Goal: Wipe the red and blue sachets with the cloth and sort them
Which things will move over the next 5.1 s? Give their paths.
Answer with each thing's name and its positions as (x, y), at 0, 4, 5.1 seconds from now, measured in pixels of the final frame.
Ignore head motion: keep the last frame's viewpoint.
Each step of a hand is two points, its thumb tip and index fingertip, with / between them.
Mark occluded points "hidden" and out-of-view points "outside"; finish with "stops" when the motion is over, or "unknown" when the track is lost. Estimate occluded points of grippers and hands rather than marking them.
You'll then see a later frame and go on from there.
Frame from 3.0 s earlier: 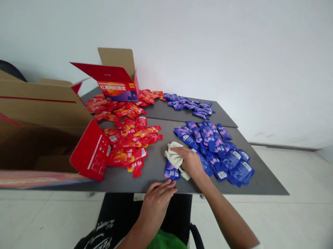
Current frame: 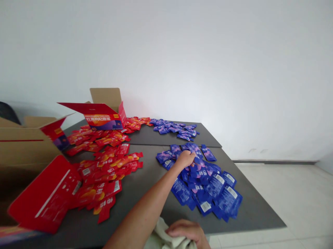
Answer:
off-white cloth: (168, 239) outside (152, 193)
blue sachet: hidden (146, 204) (140, 209)
left hand: (200, 156)/(197, 157) (138, 236)/(153, 212) (136, 246)/(147, 238)
right hand: outside/(165, 237) outside/(171, 245) (153, 196)/(144, 184)

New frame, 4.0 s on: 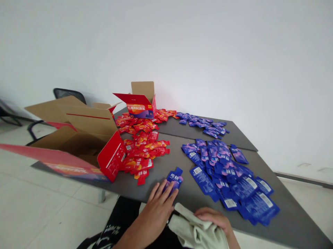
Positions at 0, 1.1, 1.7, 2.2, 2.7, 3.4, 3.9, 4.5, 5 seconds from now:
off-white cloth: (197, 230) (179, 175) (176, 181) (179, 175) (178, 175) (168, 196) (174, 181) (173, 182) (180, 174)
blue sachet: (173, 183) (168, 185) (166, 187) (169, 185) (168, 185) (173, 176) (165, 188) (165, 188) (168, 186)
left hand: (165, 204)/(179, 191) (165, 209)/(173, 207) (166, 207)/(171, 209) (166, 205)/(172, 207) (166, 205)/(172, 206) (165, 205)/(167, 213) (165, 205)/(170, 209) (164, 205)/(170, 209) (169, 205)/(174, 205)
right hand: (204, 232)/(194, 220) (180, 178)/(173, 166) (178, 183)/(170, 171) (180, 177)/(173, 166) (181, 177)/(173, 166) (174, 194)/(165, 182) (177, 183)/(170, 171) (176, 182)/(169, 171) (183, 173)/(178, 162)

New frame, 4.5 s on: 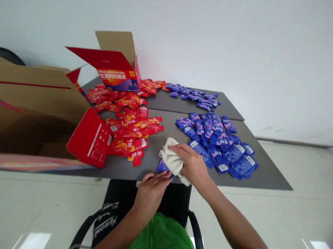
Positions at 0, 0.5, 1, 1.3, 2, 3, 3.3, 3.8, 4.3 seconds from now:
off-white cloth: (172, 159) (178, 150) (202, 189) (201, 188) (200, 187) (164, 164) (169, 144) (166, 148) (165, 155)
blue sachet: (164, 165) (168, 163) (172, 160) (167, 163) (166, 160) (161, 173) (164, 161) (163, 162) (163, 166)
left hand: (166, 181)/(172, 183) (170, 181)/(175, 179) (176, 152)/(172, 145) (174, 149)/(172, 149) (164, 170)/(174, 173) (163, 185)/(171, 185) stops
right hand: (176, 159)/(167, 149) (181, 149)/(175, 139) (204, 182)/(204, 172) (203, 184)/(203, 174) (203, 185)/(202, 175) (167, 164)/(157, 157) (172, 146)/(163, 138) (171, 150)/(162, 142) (169, 155)/(159, 148)

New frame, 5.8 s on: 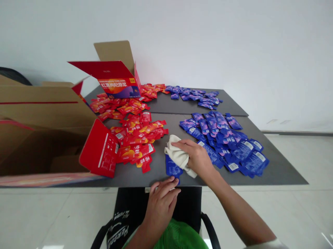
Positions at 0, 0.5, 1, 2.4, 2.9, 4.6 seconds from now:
off-white cloth: (178, 154) (173, 152) (176, 168) (204, 174) (207, 182) (215, 193)
blue sachet: (173, 167) (173, 166) (173, 154) (174, 161) (173, 161) (199, 126)
left hand: (175, 191)/(183, 190) (174, 191)/(182, 190) (175, 190)/(181, 192) (183, 180)/(180, 164) (178, 187)/(180, 169) (198, 128)/(194, 124)
right hand: (180, 153)/(170, 146) (179, 151)/(167, 145) (179, 169)/(168, 163) (206, 170)/(205, 160) (208, 177)/(205, 168) (215, 191)/(207, 179)

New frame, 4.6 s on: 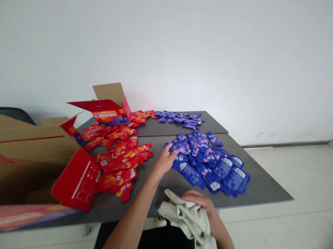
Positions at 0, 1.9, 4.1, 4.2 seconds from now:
off-white cloth: (186, 218) hidden (177, 217) (183, 227)
blue sachet: hidden hidden (175, 152) (170, 165)
left hand: (177, 149)/(174, 145) (179, 140)/(182, 146) (173, 161)/(172, 154) (167, 176)/(167, 171)

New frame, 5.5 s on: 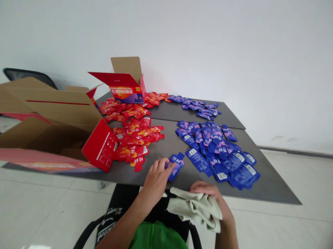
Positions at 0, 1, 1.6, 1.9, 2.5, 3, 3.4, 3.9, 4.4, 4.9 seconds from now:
off-white cloth: (195, 207) (177, 159) (178, 157) (169, 178) (170, 176) (169, 178) (178, 166) (180, 159) (178, 160) (173, 174)
blue sachet: (174, 167) (169, 171) (170, 170) (174, 160) (174, 159) (174, 160) (168, 171) (170, 168) (169, 170) (174, 158)
left hand: (165, 173)/(177, 164) (165, 188)/(172, 185) (166, 186)/(172, 184) (166, 187)/(170, 189) (165, 185)/(170, 189) (165, 184)/(170, 189) (166, 184)/(172, 185) (166, 185)/(172, 184) (166, 185)/(172, 184) (165, 185)/(171, 186)
right hand: (196, 205)/(190, 195) (182, 160)/(173, 152) (184, 157)/(175, 149) (176, 177)/(165, 168) (177, 177)/(164, 169) (177, 178)/(165, 171) (181, 165)/(173, 155) (185, 157)/(177, 148) (184, 159)/(175, 151) (177, 176)/(167, 167)

